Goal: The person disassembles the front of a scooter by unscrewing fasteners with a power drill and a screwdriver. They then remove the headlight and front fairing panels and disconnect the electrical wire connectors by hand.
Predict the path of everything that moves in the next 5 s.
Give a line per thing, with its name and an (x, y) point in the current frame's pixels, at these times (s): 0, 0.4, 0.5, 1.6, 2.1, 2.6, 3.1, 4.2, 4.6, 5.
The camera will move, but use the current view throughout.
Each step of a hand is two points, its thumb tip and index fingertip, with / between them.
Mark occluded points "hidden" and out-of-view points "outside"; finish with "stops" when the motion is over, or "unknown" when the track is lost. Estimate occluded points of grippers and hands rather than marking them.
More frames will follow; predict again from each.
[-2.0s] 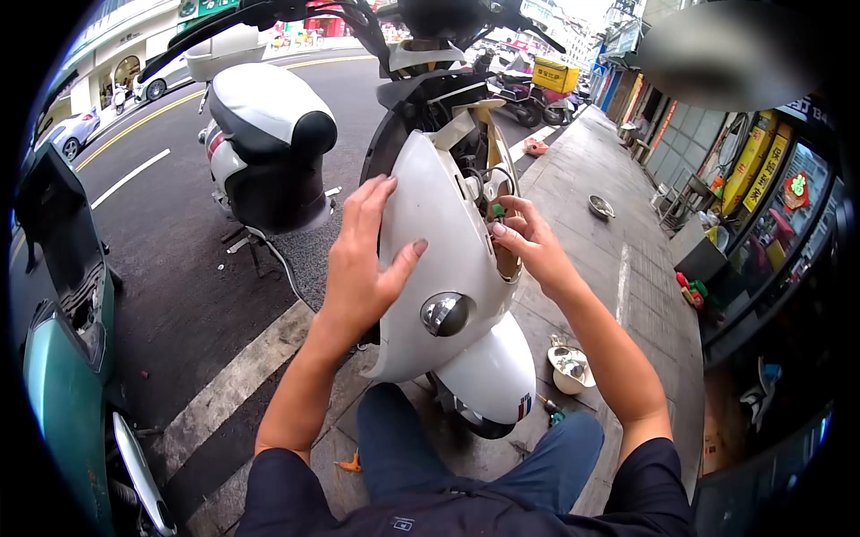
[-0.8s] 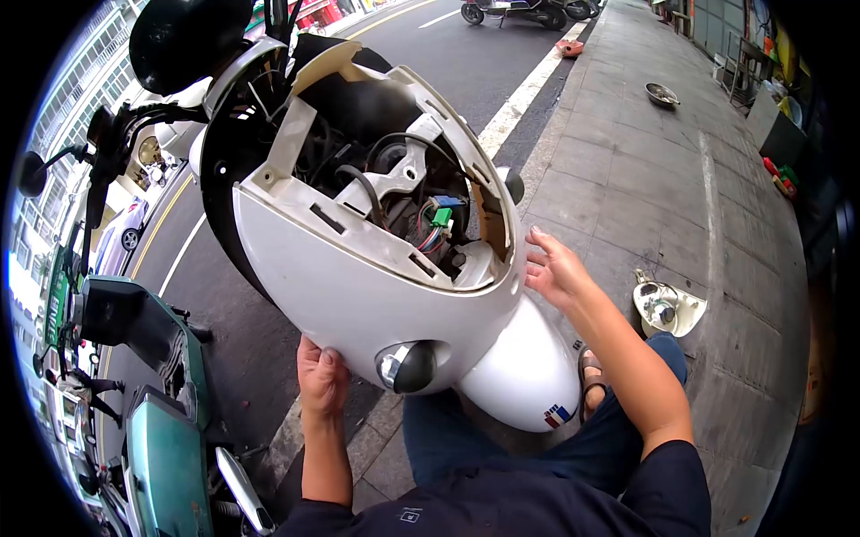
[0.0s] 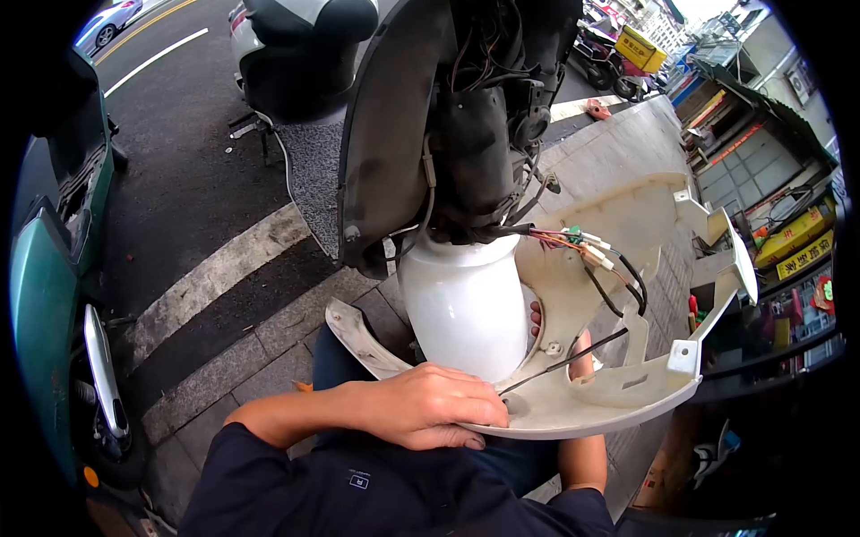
wire bundle with coloured connectors: (562, 238) (562, 238) (562, 238) (571, 239) (577, 243) (578, 257) (572, 259) (573, 252) (572, 262) (575, 260)
left hand: (477, 447)/(504, 425) (474, 452)/(505, 423) (472, 456)/(506, 424) (571, 252)/(578, 225) (572, 260)/(584, 231) (559, 256)/(582, 238) (558, 261)/(579, 246) (578, 269)/(576, 240) (567, 273)/(577, 249) (572, 271)/(572, 248)
right hand: (566, 305)/(548, 301) (674, 297)/(664, 275) (671, 283)/(658, 255) (590, 236)/(589, 248) (592, 240)/(592, 249) (593, 256)/(595, 263) (592, 258)/(592, 266) (590, 256)/(591, 250) (588, 259)/(585, 267) (591, 260)/(585, 256)

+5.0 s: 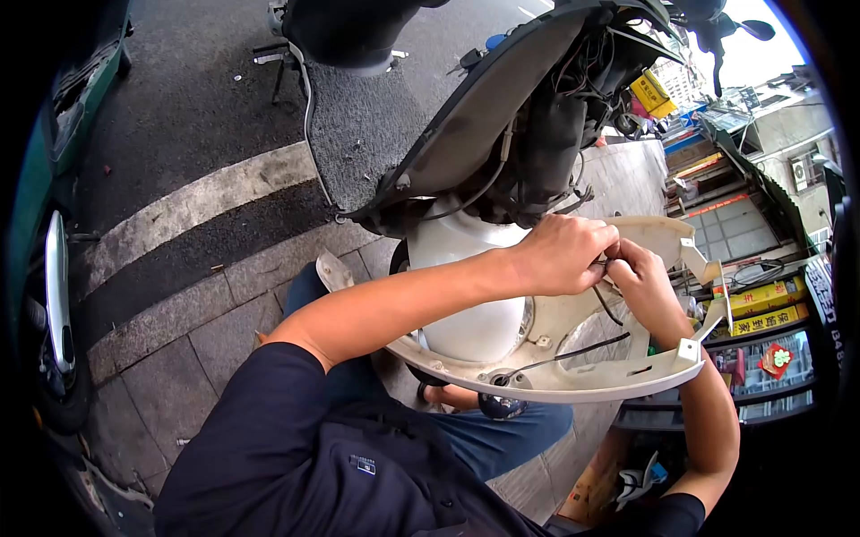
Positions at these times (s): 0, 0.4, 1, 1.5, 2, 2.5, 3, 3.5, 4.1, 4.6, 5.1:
right hand: (615, 265)/(606, 261) (620, 270)/(611, 271) (620, 271)/(608, 276) (614, 273)/(599, 268) (611, 276)/(605, 275) (615, 271)/(612, 282) (616, 272)/(620, 279) (612, 268)/(619, 269) (620, 260)/(621, 275) (615, 265)/(620, 257) (614, 271)/(619, 249)

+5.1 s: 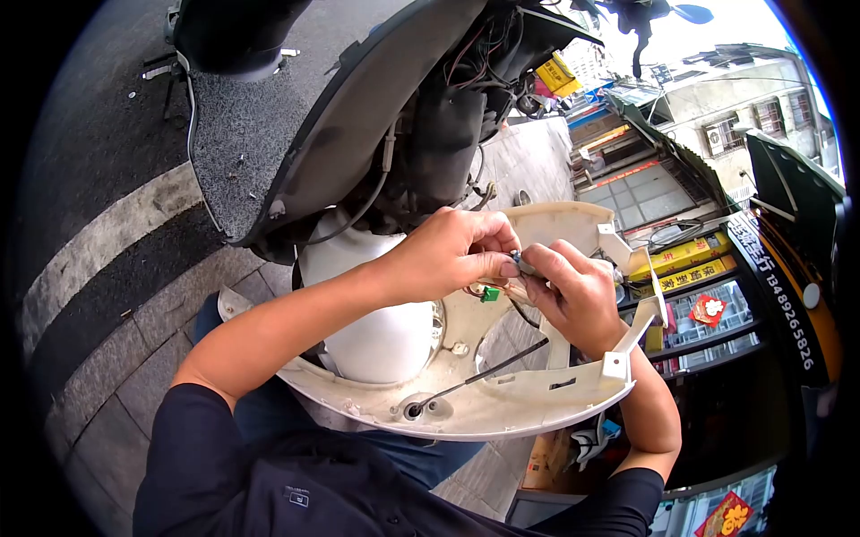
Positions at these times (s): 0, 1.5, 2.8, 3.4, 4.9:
white scooter front fairing panel: (470, 346) (470, 346) (470, 346) (470, 346) (496, 387)
wire bundle with coloured connectors: (504, 268) (487, 288) (489, 270) (493, 262) (484, 224)
left hand: (510, 265)/(510, 256) (497, 298)/(495, 284) (513, 285)/(504, 275) (514, 273)/(508, 257) (354, 221)/(369, 201)
right hand: (526, 279)/(529, 256) (516, 296)/(513, 282) (535, 293)/(537, 268) (521, 273)/(513, 248) (641, 332)/(657, 319)

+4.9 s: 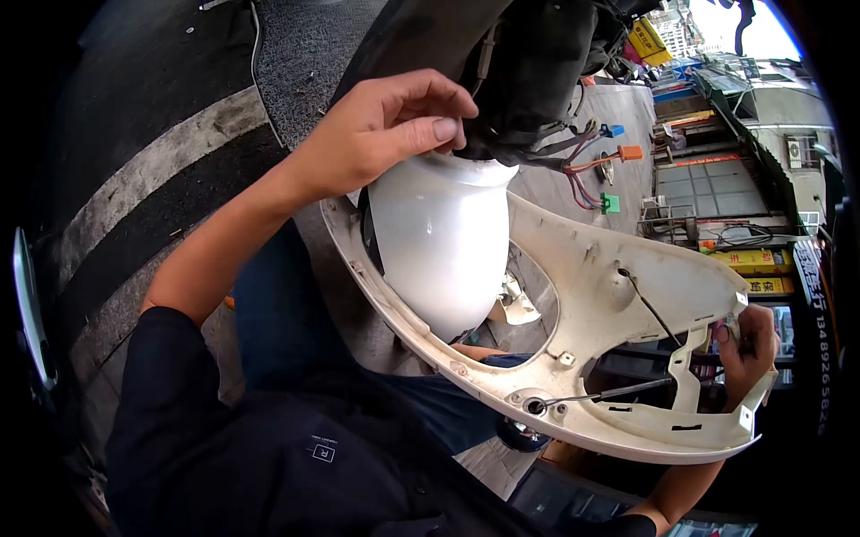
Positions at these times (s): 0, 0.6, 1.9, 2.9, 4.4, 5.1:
white scooter front fairing panel: (564, 352) (531, 397) (483, 381) (462, 375) stops
white front fender with striped decal: (438, 242) (438, 242) (438, 242) (438, 242) (481, 211) (481, 197)
left hand: (451, 128)/(470, 111) (442, 126)/(457, 108) (341, 278)/(333, 269) (370, 316)/(359, 302) (373, 247)/(383, 245) (442, 190)/(436, 131)
right hand: (722, 329)/(739, 319) (652, 420)/(672, 409) (549, 377)/(553, 376) (526, 440)/(524, 439) (474, 295)/(484, 279) (487, 269)/(498, 259)

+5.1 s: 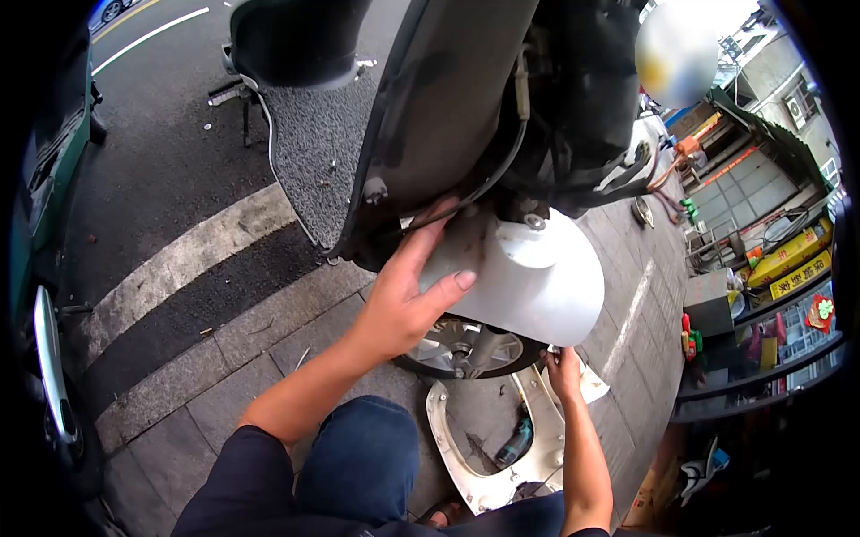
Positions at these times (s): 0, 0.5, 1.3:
left hand: (468, 276)/(450, 204) (460, 201)/(470, 188) (458, 202)/(471, 189)
right hand: (543, 353)/(553, 339) (571, 334)/(568, 328) (598, 335)/(583, 325)

